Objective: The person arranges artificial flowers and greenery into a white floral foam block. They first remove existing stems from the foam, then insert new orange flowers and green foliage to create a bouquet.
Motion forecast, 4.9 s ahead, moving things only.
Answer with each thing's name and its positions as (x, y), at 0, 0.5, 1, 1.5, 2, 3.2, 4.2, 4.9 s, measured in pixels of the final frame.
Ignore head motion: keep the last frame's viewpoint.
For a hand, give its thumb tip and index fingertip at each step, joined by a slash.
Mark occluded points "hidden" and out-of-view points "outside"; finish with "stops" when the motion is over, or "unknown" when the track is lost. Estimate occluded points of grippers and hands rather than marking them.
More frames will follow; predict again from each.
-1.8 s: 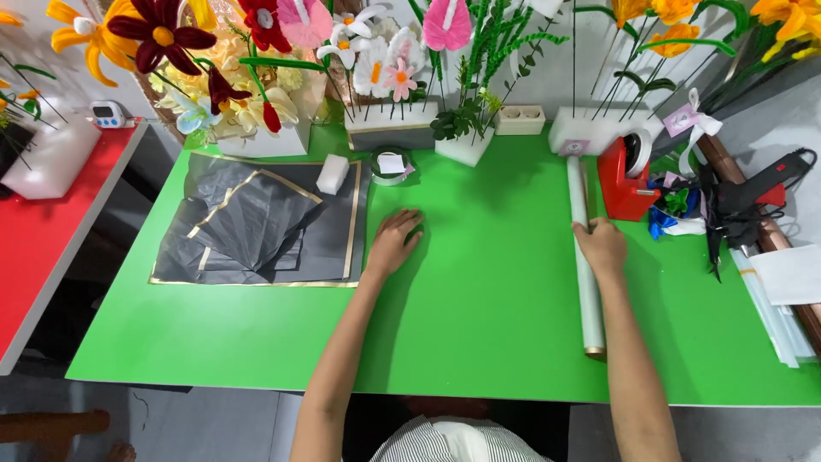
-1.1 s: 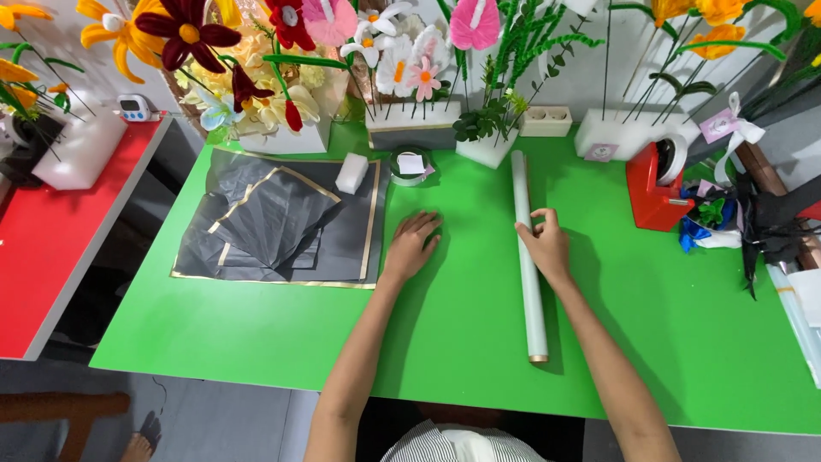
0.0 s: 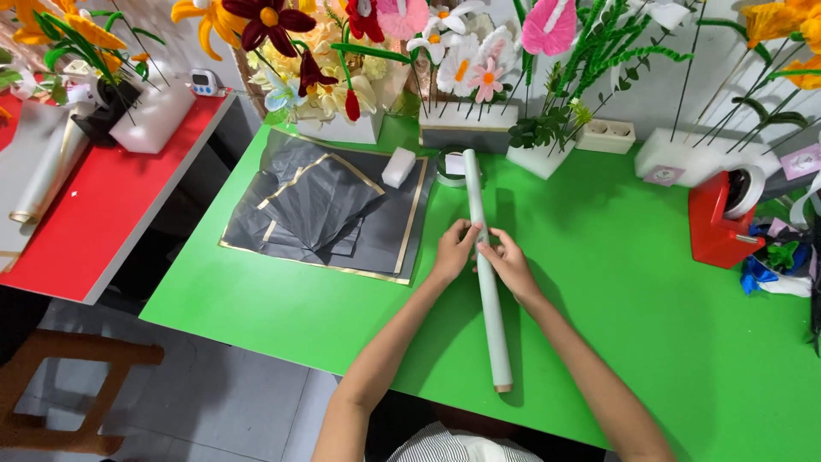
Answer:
roll of clear wrapping film: (486, 267) (414, 237) (405, 238) (403, 233) (405, 184) stops
long foam block with white and pink flowers: (468, 126) (468, 126) (468, 126) (468, 126) (468, 126) (468, 126) (468, 126) (455, 144)
left hand: (481, 226)/(482, 229) (418, 197)/(414, 199) (414, 204)/(404, 203) (416, 203)/(403, 193) (502, 246)/(494, 228) (505, 207)/(499, 188) (494, 185)/(489, 166) (481, 135)/(467, 124)
right hand: (478, 246)/(483, 230) (489, 256)/(479, 253) (486, 256)/(477, 254) (486, 256)/(477, 254) (519, 237)/(510, 238) (526, 155)/(579, 126) (532, 172)/(571, 144) (530, 173)/(564, 143)

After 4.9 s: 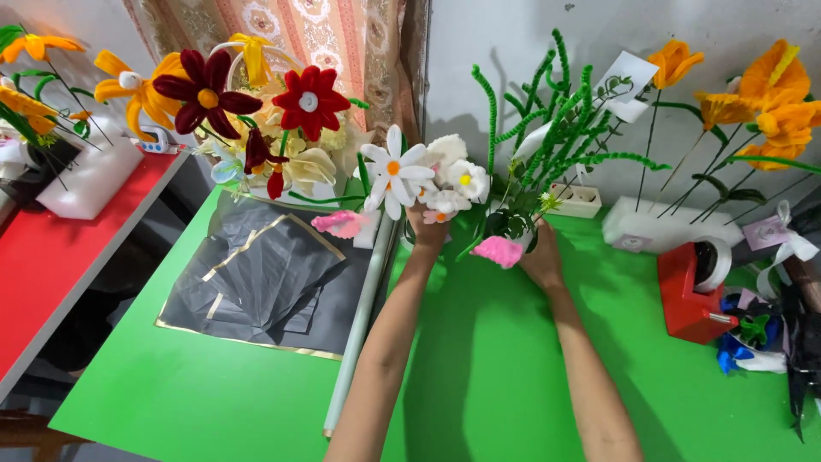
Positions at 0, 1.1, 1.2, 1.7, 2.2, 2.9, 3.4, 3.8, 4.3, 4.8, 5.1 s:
small white foam block with greenery: (513, 234) (516, 257) (517, 253) (515, 254) (513, 253) (512, 255) (525, 275) (515, 277) stops
long foam block with white and pink flowers: (423, 212) (431, 185) (432, 182) (434, 185) (423, 191) (425, 194) (424, 191) (423, 189) (423, 191) (426, 191) (429, 198)
left hand: (450, 203)/(436, 191) (441, 172)/(430, 168) (440, 171)/(432, 173) (441, 171)/(442, 178) (432, 169)/(429, 178) (447, 192)/(420, 178) (446, 197)/(420, 176) (449, 194)/(419, 173) (436, 194)/(416, 171) (435, 196)/(423, 178) (433, 217)/(427, 198)
right hand: (502, 246)/(534, 214) (517, 272)/(533, 247) (517, 275)/(537, 241) (511, 275)/(537, 239) (509, 272)/(535, 242) (508, 275)/(537, 244) (520, 298)/(555, 268) (512, 297)/(540, 262) stops

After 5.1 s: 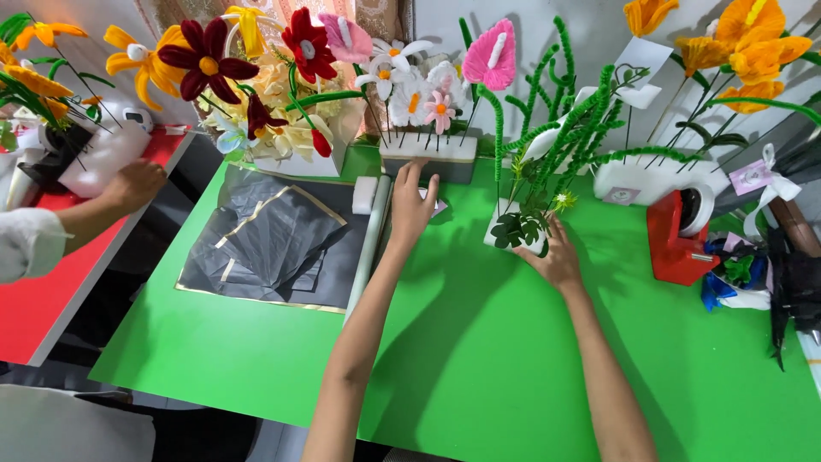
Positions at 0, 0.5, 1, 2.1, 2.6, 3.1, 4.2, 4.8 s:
small white foam block with greenery: (517, 230) (513, 234) (496, 256) (494, 258) (489, 268) (488, 267) (486, 292) (476, 295)
eucalyptus stem: hidden hidden hidden hidden hidden (569, 169) (599, 175) (604, 236)
left hand: (434, 175)/(427, 158) (460, 251)/(460, 241) (489, 280)/(474, 228) (475, 263)/(480, 239) (480, 264)/(471, 231) (491, 276)/(473, 243) (483, 287)/(477, 268) (468, 287)/(464, 268)
right hand: (513, 251)/(542, 213) (509, 255)/(543, 215) (499, 275)/(511, 246) (509, 269)/(519, 243) (507, 264)/(518, 247) (501, 262)/(507, 251) (518, 282)/(519, 275) (508, 278)/(508, 279)

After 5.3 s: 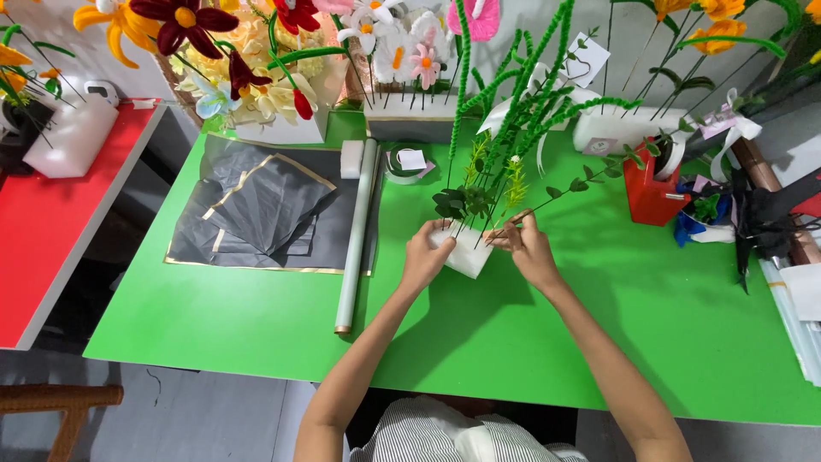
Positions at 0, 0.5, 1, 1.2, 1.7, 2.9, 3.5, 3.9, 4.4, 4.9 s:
small white foam block with greenery: (463, 249) (465, 250) (466, 250) (468, 251) (479, 258) (491, 264) stops
eucalyptus stem: (584, 182) (614, 180) (638, 208) (636, 222) (686, 201) stops
yellow-green sprig with white bud: (514, 185) (514, 185) (514, 185) (514, 185) (548, 187) (638, 206) stops
green pipe-cleaner stem: hidden hidden hidden hidden hidden (549, 134) (582, 159) (612, 169) (616, 196) (616, 196)
left hand: (456, 241)/(452, 223) (457, 243)/(453, 224) (458, 244)/(454, 226) (456, 243)/(452, 225) (473, 247)/(468, 232) (471, 243)/(474, 239) (472, 249)/(476, 242) (468, 245)/(474, 241) stops
right hand: (501, 222)/(504, 228) (564, 216)/(565, 218) (630, 272)/(630, 272) (642, 284)/(643, 282) (508, 249)/(509, 241) (569, 228)/(574, 222) (535, 217)/(532, 222) (602, 233)/(605, 230) (628, 263)/(643, 248) (497, 238)/(495, 238)

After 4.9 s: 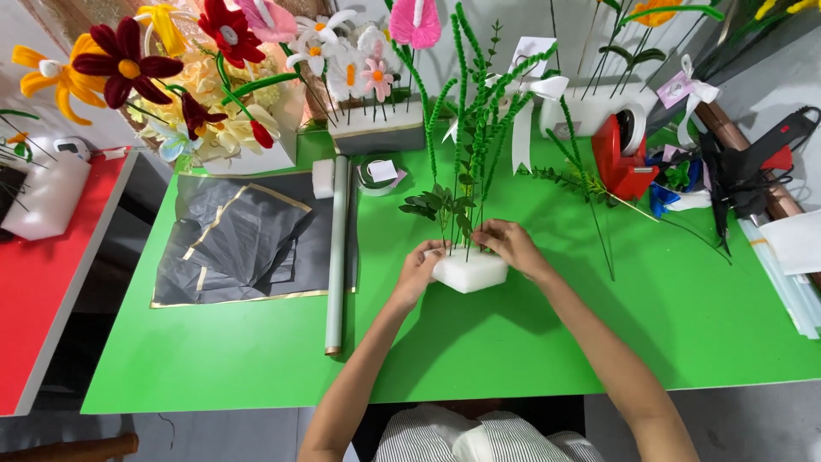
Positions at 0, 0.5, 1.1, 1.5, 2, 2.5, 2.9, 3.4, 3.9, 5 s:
green pipe-cleaner stem: (498, 148) (536, 149) (600, 162) stops
card pick with white ribbon bow: (532, 82) (532, 82) (532, 82) (532, 82) (557, 86) (599, 46) (605, 91) (597, 91) (574, 105) (543, 128)
right hand: (475, 238)/(473, 238) (509, 208)/(506, 209) (608, 226)/(618, 219) (482, 243)/(478, 230) (485, 229)/(485, 229) (540, 200)/(539, 203) (609, 221)/(602, 219) (609, 223)/(601, 217) (598, 222)/(593, 215) (478, 234)/(473, 228)

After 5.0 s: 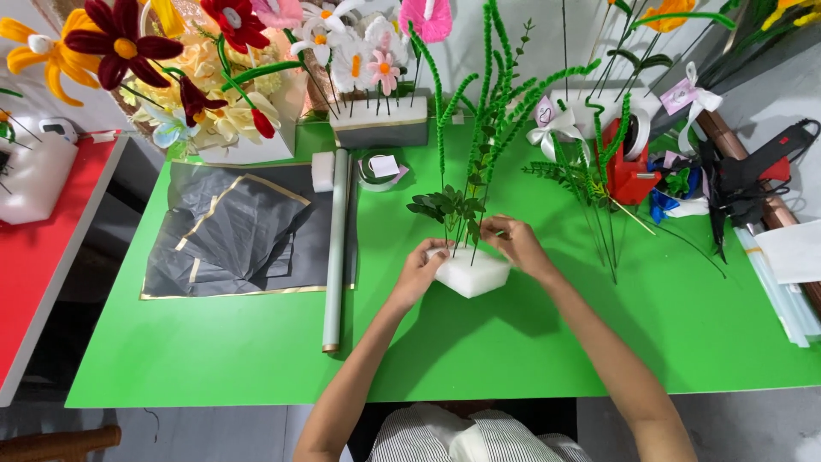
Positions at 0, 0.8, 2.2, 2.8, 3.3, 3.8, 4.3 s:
green pipe-cleaner stem: (494, 135) (493, 134) (573, 134) (585, 167) stops
eucalyptus stem: hidden hidden (482, 110) (482, 110) (492, 123) (492, 127) (481, 122)
right hand: (480, 233)/(475, 227) (463, 242)/(464, 239) (557, 207)/(551, 206) (574, 228)/(572, 216) (464, 244)/(463, 240) (467, 241)/(468, 234) (455, 243)/(461, 242)

